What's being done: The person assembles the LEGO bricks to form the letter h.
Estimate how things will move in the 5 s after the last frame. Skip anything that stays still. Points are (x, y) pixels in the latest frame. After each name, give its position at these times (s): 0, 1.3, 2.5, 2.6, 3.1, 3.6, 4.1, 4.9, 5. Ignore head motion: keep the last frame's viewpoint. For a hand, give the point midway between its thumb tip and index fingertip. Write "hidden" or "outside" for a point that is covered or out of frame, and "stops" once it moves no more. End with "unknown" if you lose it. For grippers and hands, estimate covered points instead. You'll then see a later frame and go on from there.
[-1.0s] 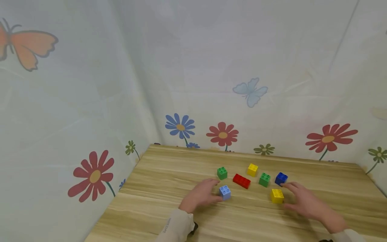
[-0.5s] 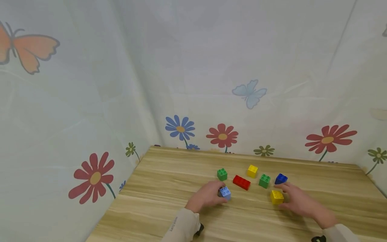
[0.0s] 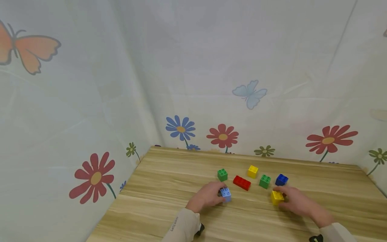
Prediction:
yellow square brick: (277, 198) (251, 192) (231, 187) (230, 187) (227, 188) stops
right hand: (268, 195) (244, 190) (225, 185) (224, 185) (221, 186) stops

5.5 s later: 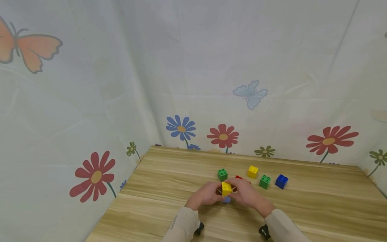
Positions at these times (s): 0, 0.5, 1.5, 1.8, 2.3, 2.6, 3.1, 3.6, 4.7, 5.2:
light blue square brick: (227, 200) (227, 199) (227, 199) (227, 199) (219, 194) (210, 189) (203, 183) (201, 180) hidden (199, 180)
yellow square brick: (226, 189) (226, 189) (226, 189) (226, 188) (217, 185) (208, 179) (200, 174) stops
left hand: (222, 193) (222, 193) (222, 192) (221, 192) (214, 189) (204, 184) (196, 178) (194, 174) (213, 181) (216, 173)
right hand: (221, 187) (221, 186) (220, 187) (220, 185) (224, 181) (231, 180) (244, 178) (252, 178) (271, 179) (273, 178)

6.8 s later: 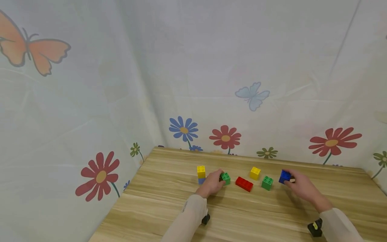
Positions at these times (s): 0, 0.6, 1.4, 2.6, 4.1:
dark blue square brick: (285, 177) (271, 172) (244, 176) (231, 177) (227, 176)
right hand: (277, 174) (263, 168) (238, 173) (226, 174) (221, 172)

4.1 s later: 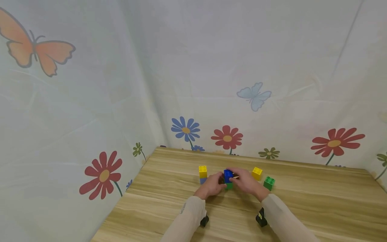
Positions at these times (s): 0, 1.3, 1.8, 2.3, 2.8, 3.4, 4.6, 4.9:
left hand: (222, 180) (222, 180) (222, 179) (222, 178) (222, 177) (222, 178) (201, 187) (194, 182)
right hand: (223, 172) (223, 173) (223, 172) (224, 171) (224, 171) (225, 170) (258, 176) (262, 178)

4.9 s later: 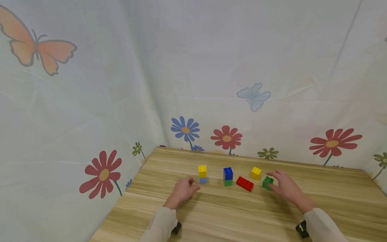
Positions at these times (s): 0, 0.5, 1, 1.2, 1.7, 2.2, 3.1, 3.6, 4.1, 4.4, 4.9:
light blue square brick: (203, 180) (203, 180) (203, 180) (204, 179) (205, 181) (206, 182) (208, 186) (210, 190) (213, 194) (215, 196) (216, 197)
yellow square brick: (203, 171) (203, 171) (203, 171) (203, 171) (204, 171) (204, 173) (207, 176) (209, 180) (212, 183) (214, 185) (215, 187)
long red brick: (245, 184) (245, 184) (245, 184) (245, 184) (245, 184) (244, 183) (243, 182) (243, 183) (240, 185) (235, 186) (228, 184)
left hand: (194, 182) (195, 177) (197, 176) (199, 174) (200, 173) (201, 174) (202, 179) (205, 183) (208, 186) (210, 188) (214, 187)
right hand: (261, 178) (263, 179) (261, 177) (258, 176) (246, 176) (239, 180) (237, 181) (236, 182) (232, 183) (227, 184) (220, 183)

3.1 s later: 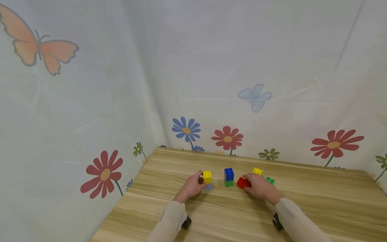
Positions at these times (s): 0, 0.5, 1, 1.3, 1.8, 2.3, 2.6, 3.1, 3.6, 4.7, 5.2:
light blue square brick: (209, 186) (211, 191) (214, 194) (216, 197) (217, 198) (218, 199) (219, 200) stops
yellow square brick: (207, 177) (209, 181) (212, 183) (215, 186) (216, 187) (218, 190) (219, 192) (222, 194) stops
long red brick: (244, 183) (244, 184) (241, 185) (236, 186) (229, 185) (225, 185) stops
left hand: (203, 179) (205, 183) (209, 187) (211, 189) (215, 188) (216, 189) (218, 189) stops
right hand: (238, 182) (237, 182) (233, 183) (228, 184) (221, 183) (218, 184) stops

